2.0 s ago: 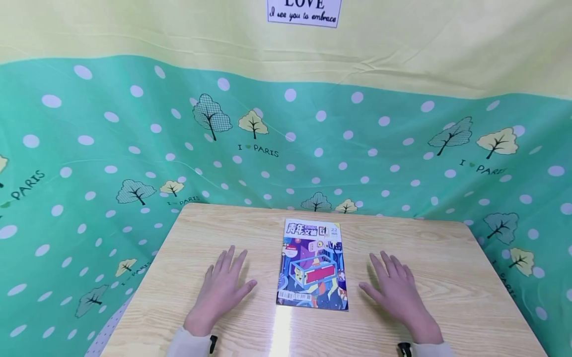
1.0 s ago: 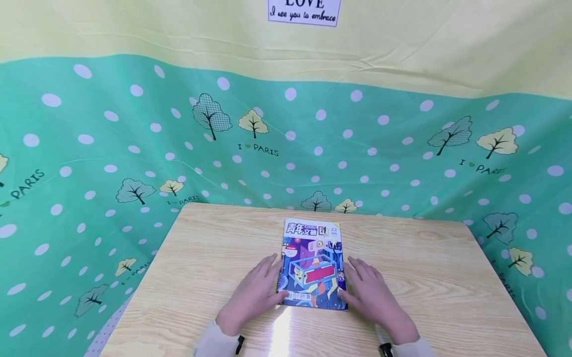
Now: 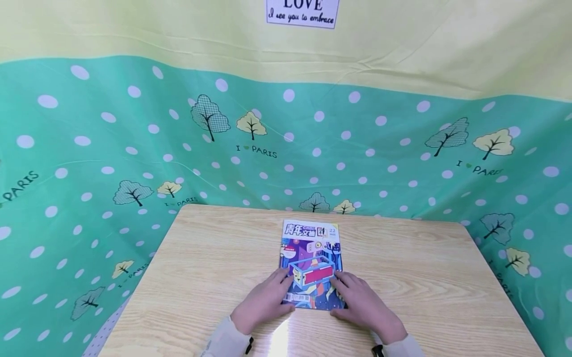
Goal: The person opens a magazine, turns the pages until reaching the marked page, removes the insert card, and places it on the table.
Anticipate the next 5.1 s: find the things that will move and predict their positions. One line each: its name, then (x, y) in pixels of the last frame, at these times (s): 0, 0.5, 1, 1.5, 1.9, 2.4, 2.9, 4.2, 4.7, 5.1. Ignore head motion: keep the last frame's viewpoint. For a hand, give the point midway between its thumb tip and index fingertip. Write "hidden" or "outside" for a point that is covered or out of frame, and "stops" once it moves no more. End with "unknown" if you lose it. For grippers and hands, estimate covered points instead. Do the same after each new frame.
colorful magazine: (311, 264) (311, 264) (311, 264) (311, 263) (311, 263) (310, 263) (309, 263) (284, 261) (279, 261) (278, 260)
left hand: (291, 294) (291, 295) (290, 292) (288, 289) (287, 290) (274, 274) (274, 271) (218, 274) (202, 284) (200, 290)
right hand: (327, 298) (329, 298) (335, 287) (337, 282) (327, 276) (308, 271) (297, 272) unknown

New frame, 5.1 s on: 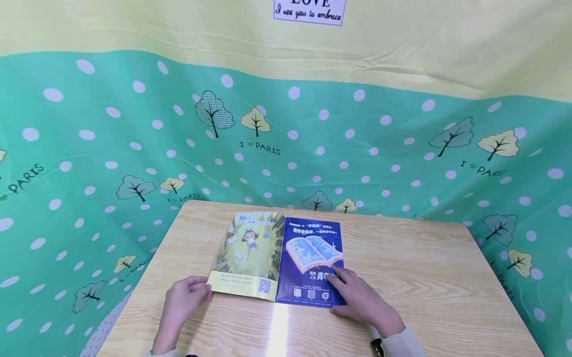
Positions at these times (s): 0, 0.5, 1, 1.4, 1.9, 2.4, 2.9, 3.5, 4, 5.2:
left hand: (203, 286) (204, 287) (208, 281) (225, 271) (252, 263) (267, 264) (277, 269) (284, 275) (267, 272) (213, 277)
right hand: (324, 295) (326, 294) (335, 282) (339, 279) (331, 272) (323, 264) (307, 267) (303, 268) (313, 269) (325, 293)

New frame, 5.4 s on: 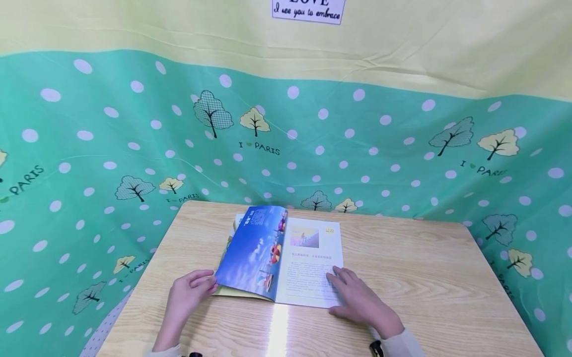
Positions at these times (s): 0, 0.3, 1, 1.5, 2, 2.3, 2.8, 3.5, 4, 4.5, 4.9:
left hand: (209, 279) (203, 283) (202, 288) (202, 285) (218, 275) (240, 270) (269, 267) (281, 276) (261, 269) (227, 270) (210, 275)
right hand: (324, 294) (325, 295) (333, 281) (338, 274) (331, 271) (322, 267) (307, 269) (302, 270) (314, 272) (323, 282) (323, 293)

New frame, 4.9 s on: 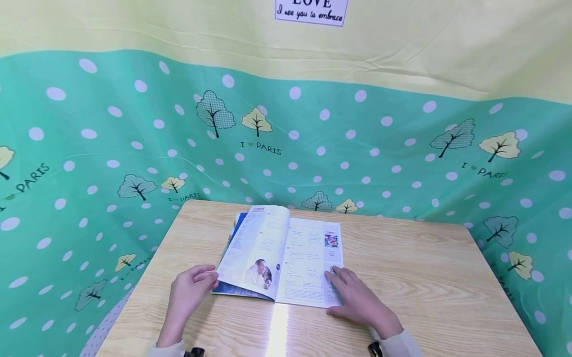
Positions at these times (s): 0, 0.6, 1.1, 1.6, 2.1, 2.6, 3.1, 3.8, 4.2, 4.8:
left hand: (211, 273) (205, 284) (204, 285) (205, 281) (236, 273) (270, 272) (276, 277) (233, 272) (215, 276) (206, 282)
right hand: (323, 293) (324, 295) (331, 284) (334, 276) (319, 272) (302, 271) (300, 272) (318, 284) (321, 293) (321, 294)

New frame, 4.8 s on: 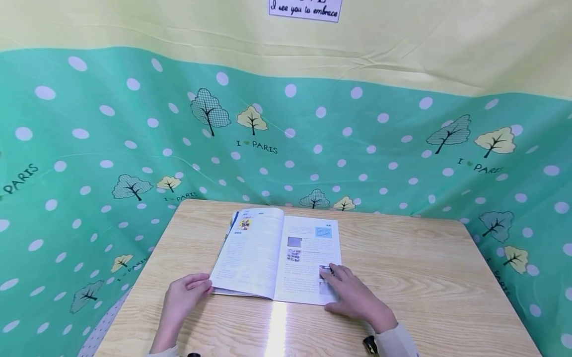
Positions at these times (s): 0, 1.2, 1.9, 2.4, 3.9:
left hand: (204, 282) (202, 282) (230, 272) (254, 265) (230, 268)
right hand: (319, 292) (333, 270) (317, 271) (304, 272) (319, 282)

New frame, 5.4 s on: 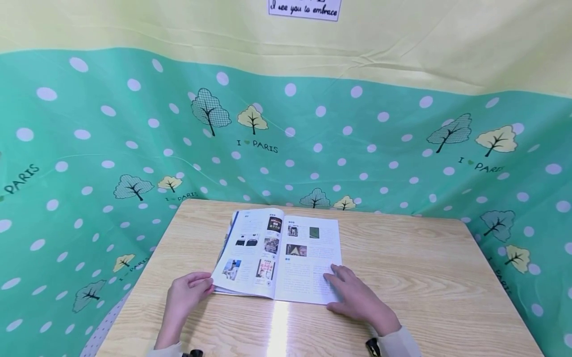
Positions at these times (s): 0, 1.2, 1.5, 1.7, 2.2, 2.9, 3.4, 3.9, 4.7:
left hand: (205, 281) (204, 277) (210, 274) (220, 272) (250, 266) (274, 272) (275, 275) (256, 271) (211, 274)
right hand: (322, 293) (337, 271) (332, 273) (326, 273) (311, 269) (300, 271) (300, 272) (308, 272) (320, 291)

